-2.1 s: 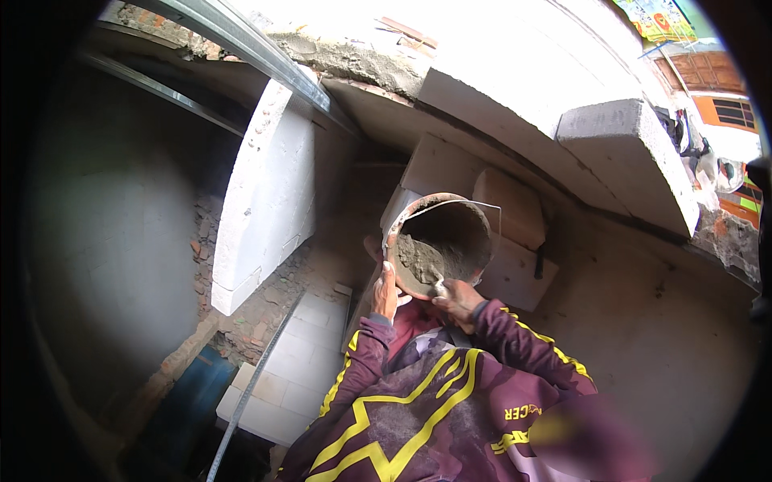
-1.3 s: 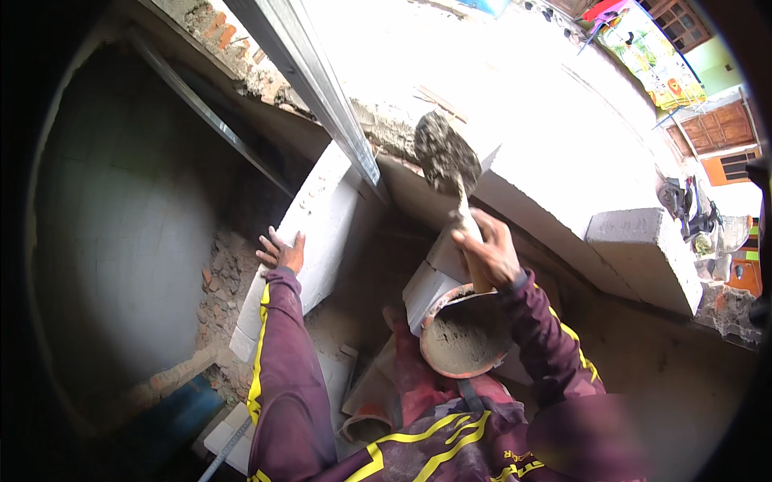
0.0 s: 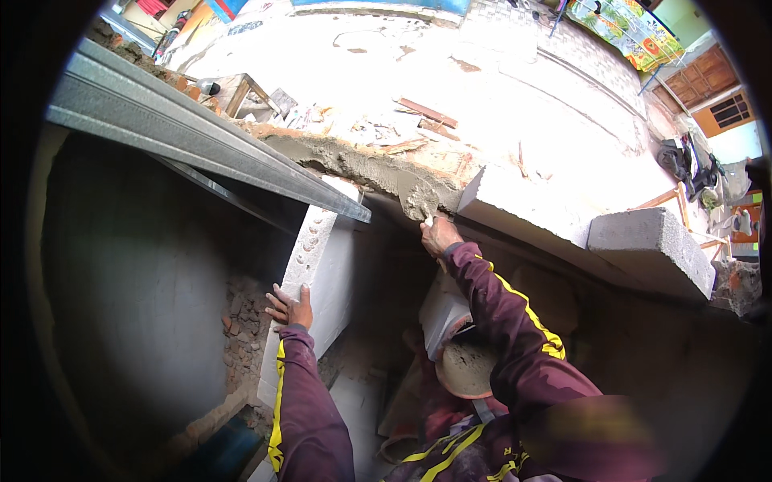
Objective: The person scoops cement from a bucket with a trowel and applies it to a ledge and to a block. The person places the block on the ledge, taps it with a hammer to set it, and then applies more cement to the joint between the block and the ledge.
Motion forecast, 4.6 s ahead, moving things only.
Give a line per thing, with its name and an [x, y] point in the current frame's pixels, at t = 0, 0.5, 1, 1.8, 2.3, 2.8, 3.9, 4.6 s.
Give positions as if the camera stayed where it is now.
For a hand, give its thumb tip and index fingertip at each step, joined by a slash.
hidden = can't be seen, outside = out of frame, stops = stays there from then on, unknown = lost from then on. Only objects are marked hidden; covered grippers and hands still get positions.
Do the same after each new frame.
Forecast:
pointed steel trowel with wooden handle: [421, 205] [475, 307] [505, 347] [482, 377] [417, 202] [393, 157] [476, 367] [385, 196]
cement-caked orange bucket with wire handle: [468, 365] [468, 365] [468, 365] [468, 365] [468, 365] [468, 365] [482, 352] [482, 354]
right hand: [418, 220]/[427, 232] [494, 347]/[498, 344] [512, 368]/[516, 361] [516, 398]/[509, 394] [453, 272]/[446, 246] [407, 209]/[412, 193] [491, 394]/[490, 389] [419, 248]/[424, 250]

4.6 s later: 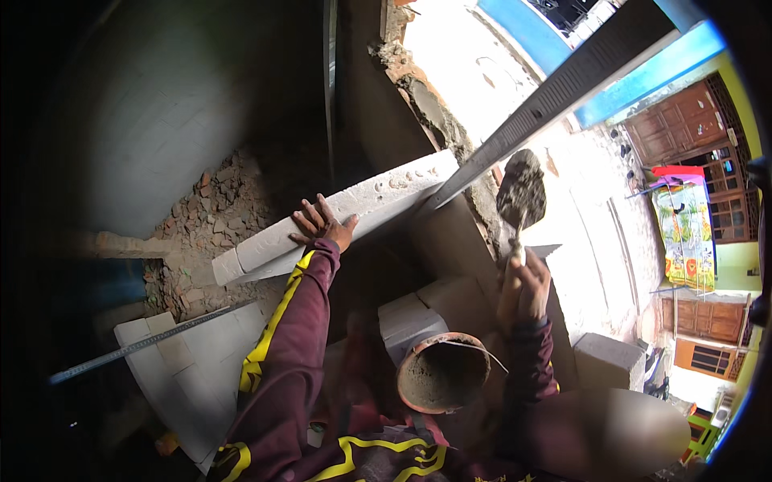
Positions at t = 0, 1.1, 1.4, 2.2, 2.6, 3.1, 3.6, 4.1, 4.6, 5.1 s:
pointed steel trowel with wooden handle: [520, 207] [549, 378] [466, 394] [480, 370] [382, 383] [221, 397] [310, 367] [353, 358] [368, 356] [370, 353]
cement-caked orange bucket with wire handle: [443, 374] [443, 374] [443, 374] [444, 375] [368, 384] [263, 408] [298, 418] [326, 427] [322, 407] [322, 407]
left hand: [357, 221]/[317, 195] [346, 214]/[307, 191] [358, 285]/[352, 280] [418, 376]/[394, 358] [419, 441]/[412, 407] [302, 428]/[297, 419] [302, 417]/[319, 416] [337, 436]/[347, 433] [359, 432]/[361, 428] [366, 428]/[366, 425]
right hand: [515, 257]/[506, 261] [513, 400]/[527, 387] [446, 425]/[458, 418] [460, 409]/[463, 406] [391, 436]/[384, 420] [262, 436]/[253, 423] [331, 390]/[336, 383] [375, 381]/[381, 372] [389, 379]/[393, 371] [387, 378]/[394, 368]

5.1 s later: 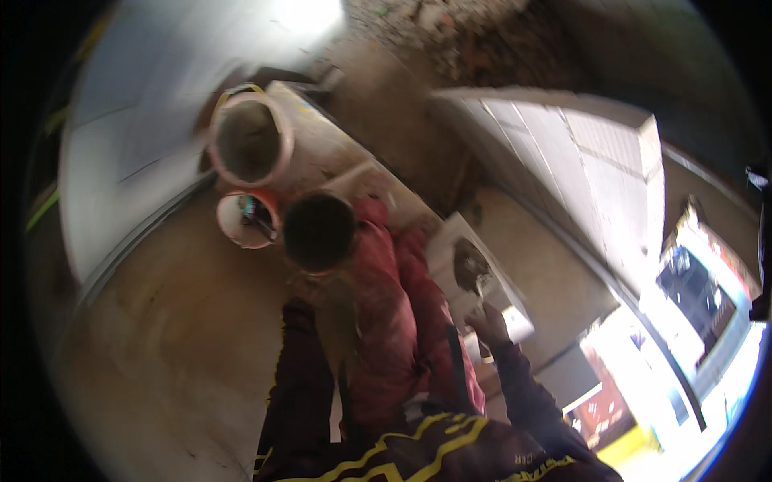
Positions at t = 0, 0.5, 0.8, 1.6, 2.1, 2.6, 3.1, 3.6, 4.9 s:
pointed steel trowel with wooden handle: [475, 277] [531, 326] [508, 375] [412, 432] [361, 401] [369, 422] [400, 424] [479, 443] [487, 271]
cement-caked orange bucket with wire handle: [318, 231] [318, 231] [318, 231] [318, 231] [318, 231] [318, 231] [318, 231] [318, 231] [327, 163]
white lightweight concrete block: [499, 331] [499, 331] [499, 331] [499, 331] [499, 331] [505, 357] [513, 361] [509, 353] hidden
left hand: [304, 274]/[305, 270] [292, 284]/[289, 281] [280, 249]/[278, 255] [430, 203]/[420, 183] [509, 297]/[501, 285] [517, 341]/[524, 321] [535, 351]/[540, 340] [491, 291]/[490, 272] [309, 201]/[305, 193]
right hand: [467, 318]/[475, 314] [504, 347]/[506, 353] [484, 382]/[483, 386] [402, 418]/[396, 418] [361, 389]/[355, 382] [369, 412]/[361, 407] [398, 420]/[390, 417] [454, 425]/[450, 426] [482, 308]/[489, 310]

